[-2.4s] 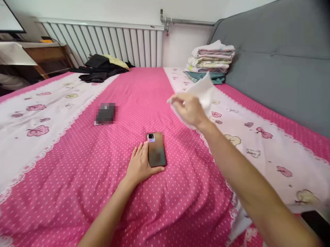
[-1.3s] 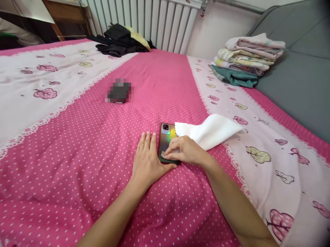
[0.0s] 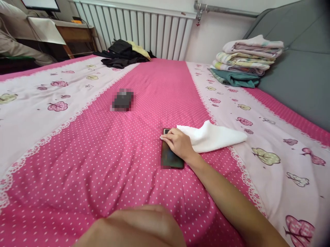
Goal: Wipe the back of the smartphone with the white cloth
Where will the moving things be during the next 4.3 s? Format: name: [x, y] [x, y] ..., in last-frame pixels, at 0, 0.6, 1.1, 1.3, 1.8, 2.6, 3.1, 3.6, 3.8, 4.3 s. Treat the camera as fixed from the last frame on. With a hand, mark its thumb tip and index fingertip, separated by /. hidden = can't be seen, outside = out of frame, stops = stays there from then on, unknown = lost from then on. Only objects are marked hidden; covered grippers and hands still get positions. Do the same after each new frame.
right hand: [163, 138]/[161, 138] [166, 138]/[164, 138] [173, 136]/[171, 136] [173, 134]/[172, 134] [166, 129]/[166, 129] [170, 135]/[165, 138] [168, 135]/[165, 138] [166, 137]/[163, 136] [166, 137]/[163, 138] [176, 137]/[170, 138]

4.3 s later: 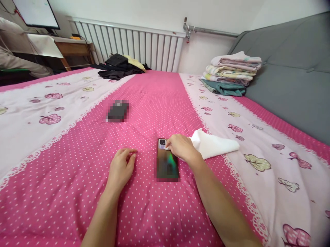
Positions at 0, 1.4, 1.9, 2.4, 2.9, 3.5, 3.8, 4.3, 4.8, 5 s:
white cloth: [207, 145] [205, 145] [205, 145] [204, 145] [203, 145] [202, 145] [201, 146] [198, 149] [197, 152] [194, 155]
left hand: [135, 153]/[137, 152] [134, 154]/[137, 153] [134, 154]/[137, 153] [151, 171]/[145, 154] [161, 183]/[150, 153] unknown
right hand: [172, 147]/[166, 148] [165, 138]/[163, 139] [165, 138]/[164, 139] [160, 140]/[160, 140] [160, 140]/[160, 141] [159, 139]/[158, 140] [157, 147]/[156, 148] [158, 156]/[157, 157] [159, 156]/[158, 156] [161, 165]/[159, 165]

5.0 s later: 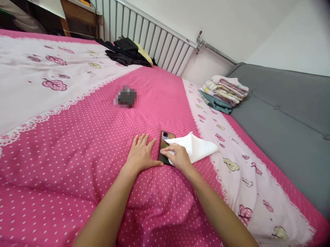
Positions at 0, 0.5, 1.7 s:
white cloth: [193, 148] [199, 146] [200, 150]
right hand: [163, 152]/[161, 152] [171, 137]/[171, 137] [171, 151]/[170, 151]

